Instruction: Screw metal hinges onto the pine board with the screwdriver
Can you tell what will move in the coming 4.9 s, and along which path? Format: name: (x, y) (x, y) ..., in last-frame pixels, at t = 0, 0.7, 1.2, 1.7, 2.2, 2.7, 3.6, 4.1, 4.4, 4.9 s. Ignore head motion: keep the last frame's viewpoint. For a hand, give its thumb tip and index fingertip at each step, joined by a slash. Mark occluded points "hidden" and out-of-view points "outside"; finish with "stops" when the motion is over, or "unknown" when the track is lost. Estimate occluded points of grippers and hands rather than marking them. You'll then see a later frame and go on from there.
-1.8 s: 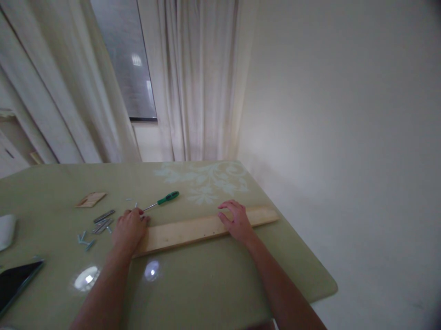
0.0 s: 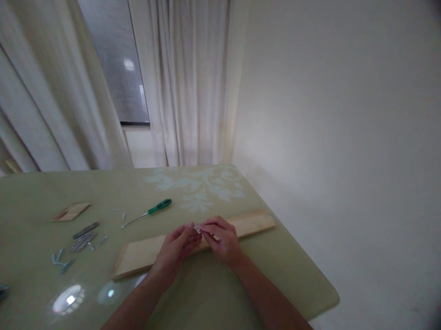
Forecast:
small metal hinge: (197, 228) (201, 228) (198, 228) (200, 227) (205, 241) (203, 247) (209, 236) (201, 241) (199, 244) (202, 250)
left hand: (195, 225)/(197, 229) (199, 229)/(199, 228) (195, 226)/(195, 228) (200, 231)/(198, 228) (204, 239)/(203, 245) (198, 252)/(201, 245) (206, 235)/(206, 230) (204, 235)/(205, 234) (203, 239)/(200, 236) (201, 250)/(201, 245)
right hand: (203, 230)/(197, 228) (201, 228)/(205, 224) (197, 237)/(201, 223) (205, 226)/(208, 220) (206, 241)/(207, 234) (207, 241)/(208, 241) (216, 234)/(215, 235) (202, 249)/(205, 235) (202, 243)/(205, 244) (205, 240)/(210, 244)

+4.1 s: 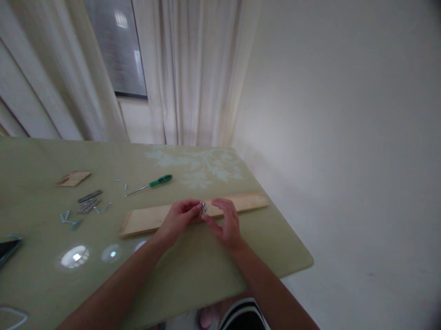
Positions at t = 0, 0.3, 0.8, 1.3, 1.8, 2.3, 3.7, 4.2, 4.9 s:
small metal hinge: (204, 209) (203, 212) (204, 218) stops
left hand: (206, 206)/(206, 207) (205, 209)/(201, 207) (201, 220)/(201, 216) (201, 220)/(202, 216) (197, 221)/(200, 219) stops
right hand: (203, 217)/(206, 207) (203, 214)/(205, 215) (205, 212)/(209, 216) (205, 213)/(208, 212) (204, 221)/(203, 216) (207, 221)/(208, 216) stops

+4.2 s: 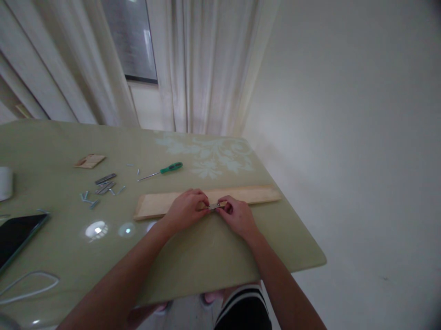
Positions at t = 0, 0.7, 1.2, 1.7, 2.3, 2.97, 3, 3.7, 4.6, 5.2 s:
green-handled screwdriver: (161, 171) (161, 171) (161, 171) (161, 171) (180, 167) (232, 205) (232, 205) (241, 177) (229, 185) (227, 182)
left hand: (209, 209)/(208, 208) (206, 208)/(208, 207) (209, 208)/(208, 206) (151, 181)/(151, 180) (173, 174)/(173, 180) (217, 206)/(218, 208) (216, 207)/(218, 208) (212, 209)/(213, 206) stops
right hand: (218, 210)/(218, 203) (217, 210)/(218, 206) (216, 208)/(216, 207) (216, 206)/(215, 207) (217, 205)/(215, 205) (239, 192)/(220, 205) (239, 192)/(220, 205) (227, 169)/(235, 184) (218, 175)/(222, 193) (217, 177)/(221, 168)

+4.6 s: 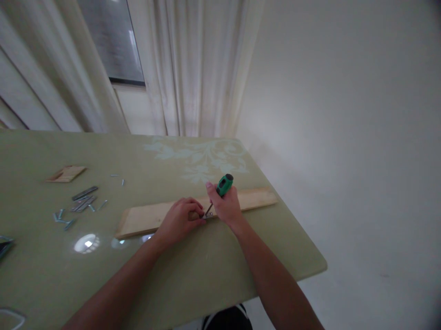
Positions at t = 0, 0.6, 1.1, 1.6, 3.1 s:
small silver screw: (104, 204) (104, 204) (104, 204) hidden (200, 211)
left hand: (204, 219)/(203, 217) (204, 219)/(203, 216) (205, 218)/(203, 213) (104, 200)/(113, 197) (200, 212)/(201, 214)
right hand: (207, 182)/(213, 202) (206, 185)/(211, 174) (206, 189)/(217, 167) stops

